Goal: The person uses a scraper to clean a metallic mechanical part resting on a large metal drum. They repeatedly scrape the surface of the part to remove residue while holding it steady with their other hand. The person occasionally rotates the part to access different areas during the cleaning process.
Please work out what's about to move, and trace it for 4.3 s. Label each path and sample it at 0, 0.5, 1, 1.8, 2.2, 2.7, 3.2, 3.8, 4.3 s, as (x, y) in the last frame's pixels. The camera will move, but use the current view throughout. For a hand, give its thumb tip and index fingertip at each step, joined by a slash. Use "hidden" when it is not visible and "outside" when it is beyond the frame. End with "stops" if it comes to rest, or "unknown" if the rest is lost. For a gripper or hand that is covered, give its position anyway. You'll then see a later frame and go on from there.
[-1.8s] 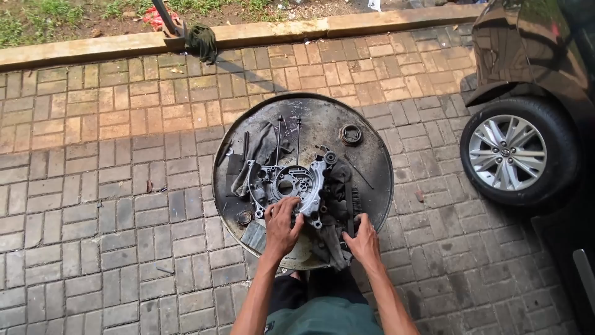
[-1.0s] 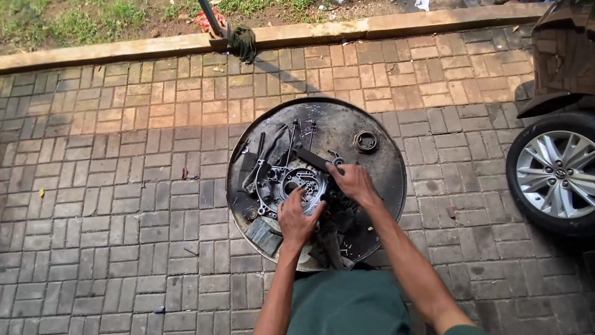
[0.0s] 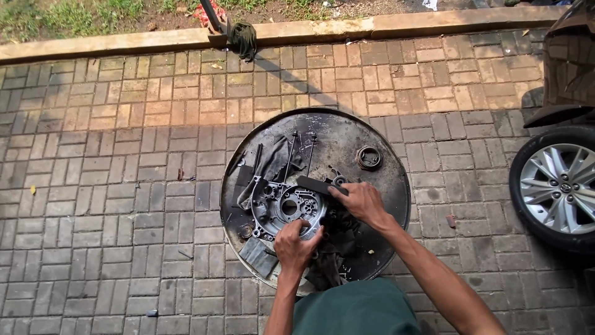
black-handled wire brush: (321, 187) (347, 182) (353, 191) (364, 199) (325, 182) (375, 191) (318, 191) (321, 197) (361, 173)
right hand: (329, 187)/(350, 204) (357, 185)/(359, 189) (363, 193)/(374, 194) (372, 199)/(394, 218) (335, 184)/(356, 199) (383, 192)/(404, 212) (331, 188)/(350, 197) (338, 190)/(337, 188) (372, 167)/(383, 180)

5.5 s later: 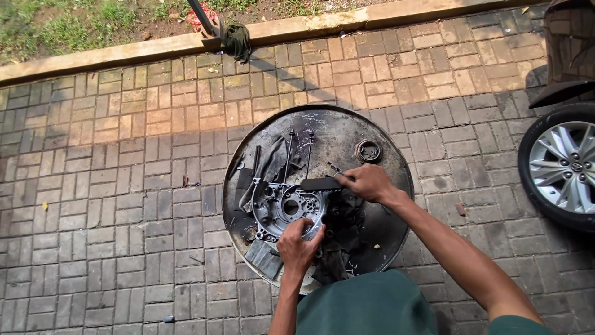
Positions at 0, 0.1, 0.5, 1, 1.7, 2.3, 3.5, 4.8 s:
black-handled wire brush: (325, 183) (308, 194) (357, 177) (316, 180) (322, 177) (363, 191) (321, 187) (328, 181)
right hand: (337, 179)/(353, 189) (320, 188)/(337, 193) (369, 171)/(382, 183) (327, 178)/(342, 192) (331, 191)/(337, 185) (379, 197)/(388, 220) (338, 185)/(350, 204) (343, 182)/(363, 197)

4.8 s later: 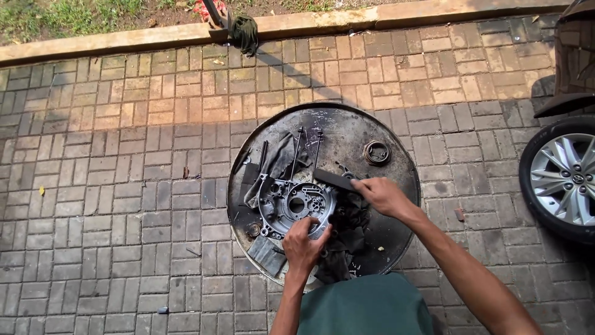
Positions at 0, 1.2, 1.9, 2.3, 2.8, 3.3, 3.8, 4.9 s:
black-handled wire brush: (338, 181) (354, 190) (331, 195) (366, 192) (319, 200) (325, 193) (374, 187) (326, 182)
right hand: (354, 182)/(373, 199) (365, 193)/(374, 210) (344, 196)/(355, 211) (382, 194)/(393, 214) (331, 197)/(353, 211) (340, 191)/(359, 205) (384, 187)/(397, 208) (338, 181)/(357, 196)

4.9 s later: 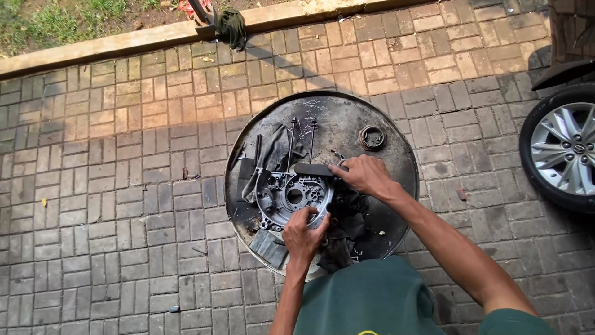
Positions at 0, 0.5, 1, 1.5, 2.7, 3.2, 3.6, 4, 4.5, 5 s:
black-handled wire brush: (319, 169) (359, 158) (360, 169) (317, 168) (375, 155) (341, 172) (349, 169) (344, 169) (315, 193) (336, 162)
right hand: (331, 168)/(352, 181) (374, 160)/(394, 179) (374, 167)/(393, 185) (329, 166)/(347, 181) (388, 155)/(401, 175) (355, 167)/(371, 187) (364, 169)/(379, 185) (355, 166)/(375, 175) (330, 186)/(346, 183) (347, 155)/(353, 157)

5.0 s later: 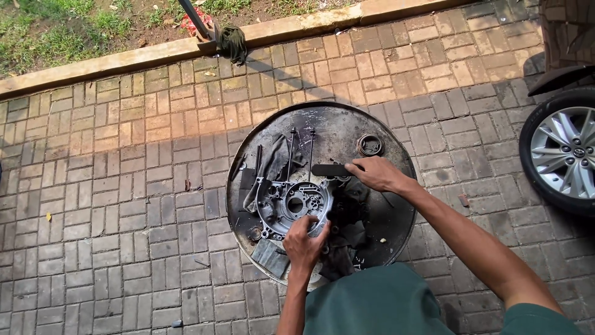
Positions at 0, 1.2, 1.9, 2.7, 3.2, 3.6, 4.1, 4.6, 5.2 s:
black-handled wire brush: (335, 169) (347, 175) (313, 196) (360, 171) (314, 192) (378, 175) (312, 191) (336, 178) (379, 198)
right hand: (345, 162)/(351, 165) (353, 164)/(372, 176) (320, 184)/(341, 188) (369, 158)/(385, 169) (318, 183)/(337, 187) (387, 170)/(405, 191) (317, 190)/(346, 209) (346, 180)/(365, 204) (391, 197)/(406, 225)

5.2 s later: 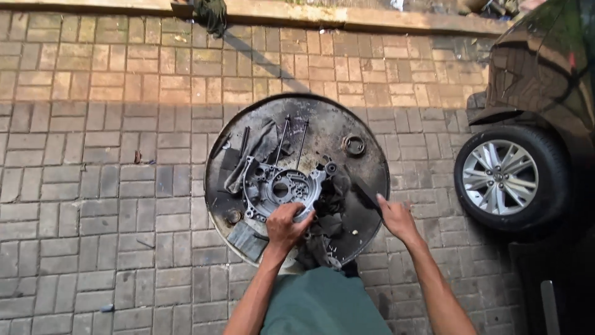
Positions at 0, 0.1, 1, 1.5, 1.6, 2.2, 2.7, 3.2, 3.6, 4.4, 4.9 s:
black-handled wire brush: (368, 194) (344, 180) (321, 167) (347, 186) (343, 180) (347, 187) (314, 168) (346, 178) (337, 177) (340, 176) (320, 164)
right hand: (380, 194)/(389, 220) (359, 182)/(364, 207) (335, 171)/(333, 191) (359, 197)/(364, 218) (357, 189)/(354, 208) (360, 196)/(370, 218) (328, 172)/(339, 194) (358, 185)/(364, 210) (347, 178)/(360, 203) (351, 175)/(365, 199) (330, 167)/(349, 184)

